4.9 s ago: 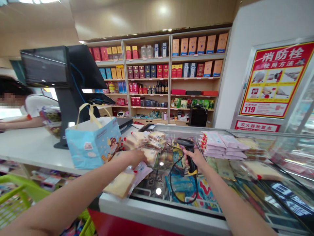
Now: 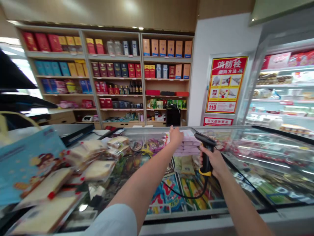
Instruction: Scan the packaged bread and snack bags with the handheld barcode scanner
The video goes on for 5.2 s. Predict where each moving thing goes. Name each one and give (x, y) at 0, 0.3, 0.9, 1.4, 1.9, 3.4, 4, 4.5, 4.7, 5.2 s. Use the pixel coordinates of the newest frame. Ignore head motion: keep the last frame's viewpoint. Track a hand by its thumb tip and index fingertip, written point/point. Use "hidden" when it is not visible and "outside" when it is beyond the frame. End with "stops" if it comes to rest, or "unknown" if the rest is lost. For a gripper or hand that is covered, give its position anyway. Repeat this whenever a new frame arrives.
black and yellow barcode scanner: (207, 150) (178, 150) (144, 158) (141, 158) (137, 164) (149, 158) (221, 167) (239, 172) (235, 173) (225, 175)
packaged bread slice: (92, 146) (92, 146) (93, 144) (118, 144) (116, 145) (127, 147) (192, 147) (200, 160) stops
left hand: (181, 133)/(178, 129) (148, 138)/(145, 134) (97, 150)/(88, 145) (115, 145)/(115, 142) (116, 147)/(112, 142) (131, 151)/(130, 145) (191, 150)/(189, 150) (210, 157)/(213, 157) (199, 157)/(206, 165) (199, 167)/(190, 153)
right hand: (197, 146)/(201, 150) (169, 149)/(174, 152) (136, 158)/(142, 159) (133, 161)/(139, 160) (129, 169)/(136, 170) (140, 158)/(145, 159) (214, 163)/(214, 164) (229, 167)/(231, 171) (227, 167)/(228, 172) (217, 169)/(217, 170)

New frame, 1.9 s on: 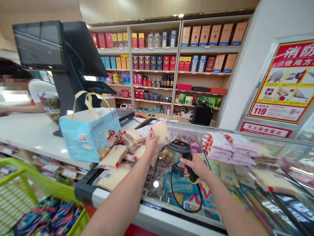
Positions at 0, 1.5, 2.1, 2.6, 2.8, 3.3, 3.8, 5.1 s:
black and yellow barcode scanner: (185, 156) (201, 154) outside outside outside outside outside (195, 153)
packaged bread slice: (160, 133) (171, 137) (253, 156) (261, 173) (270, 175) (263, 172) (286, 177) (273, 175)
packaged bread slice: (140, 151) (140, 151) (140, 151) (140, 151) (140, 151) (140, 151) (140, 151) (153, 155)
left hand: (160, 135)/(156, 129) (172, 141)/(172, 136) (246, 157)/(243, 157) (275, 173)/(281, 175) (260, 169)/(270, 181) (253, 180)/(239, 160) (280, 182)/(276, 177) (154, 149)/(148, 150)
right hand: (179, 159)/(183, 162) (193, 152)/(194, 154) outside/(308, 188) outside outside (310, 196)/(301, 195) (306, 188)/(304, 193) (188, 152)/(190, 155)

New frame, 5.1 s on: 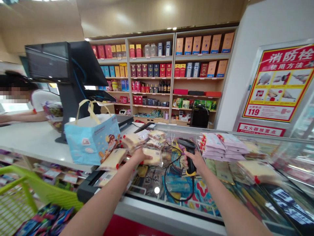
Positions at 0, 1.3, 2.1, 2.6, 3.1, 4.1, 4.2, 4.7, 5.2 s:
black and yellow barcode scanner: (189, 153) (180, 160) (287, 179) (296, 182) (268, 176) (185, 151) (184, 152) (182, 153) (180, 156)
packaged bread slice: (151, 157) (159, 147) (240, 158) (251, 161) (263, 164) stops
packaged bread slice: (132, 140) (132, 140) (132, 140) (132, 140) (132, 140) (138, 141) (138, 141) (163, 141) (163, 141)
left hand: (152, 151)/(146, 152) (157, 146)/(154, 143) (235, 152)/(235, 150) unknown
right hand: (182, 151)/(185, 155) (173, 162)/(175, 162) (273, 169)/(275, 175) (281, 172)/(279, 174) (253, 168)/(255, 172) (177, 150)/(181, 153) (177, 151)/(180, 153) (175, 154)/(177, 155) (174, 157)/(176, 157)

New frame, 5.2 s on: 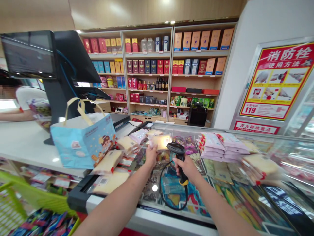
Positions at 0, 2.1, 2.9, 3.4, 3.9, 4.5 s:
black and yellow barcode scanner: (179, 157) (226, 160) (175, 155) (174, 155) (172, 158) (171, 158)
packaged bread slice: (161, 142) (258, 160) stops
packaged bread slice: (126, 144) (126, 144) (142, 141) (153, 139) (153, 141) (154, 144)
left hand: (158, 144)/(155, 141) (188, 140)/(184, 138) unknown
right hand: (173, 159)/(175, 159) (215, 157)/(218, 158) (167, 155)/(171, 157) (167, 156)/(169, 156) (164, 159)/(167, 158) (164, 159)/(167, 159)

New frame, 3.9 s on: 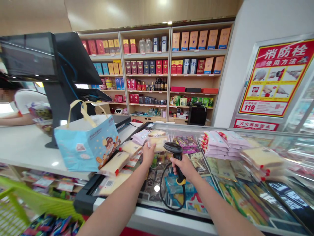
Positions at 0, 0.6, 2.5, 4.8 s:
black and yellow barcode scanner: (176, 157) (176, 157) (227, 168) (184, 152)
packaged bread slice: (157, 141) (158, 144) (239, 171) (239, 171)
packaged bread slice: (115, 163) (115, 163) (115, 163) (159, 139)
right hand: (169, 158)/(172, 158) (169, 158)/(172, 158) (217, 166)/(217, 167) (177, 154)/(178, 154)

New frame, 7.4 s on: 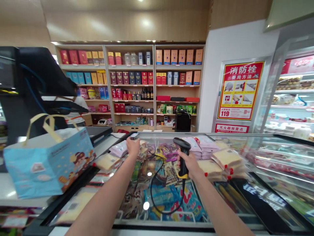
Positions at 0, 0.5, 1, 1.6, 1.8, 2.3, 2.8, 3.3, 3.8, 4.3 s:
black and yellow barcode scanner: (184, 153) (174, 158) (171, 159) (171, 158) (171, 158) (169, 160) (168, 164) (177, 156) (233, 155) (245, 154)
clear packet of yellow pastry: hidden hidden (140, 142) (152, 148) (152, 147) (150, 145) (149, 145) (165, 142) (210, 133) hidden
right hand: (176, 151)/(180, 156) (167, 157)/(171, 159) (164, 159)/(168, 162) (164, 159)/(168, 162) (165, 159)/(168, 161) (163, 162)/(166, 163) (161, 166)/(164, 166) (170, 156)/(173, 159) (223, 152)/(224, 154) (236, 148)/(237, 153)

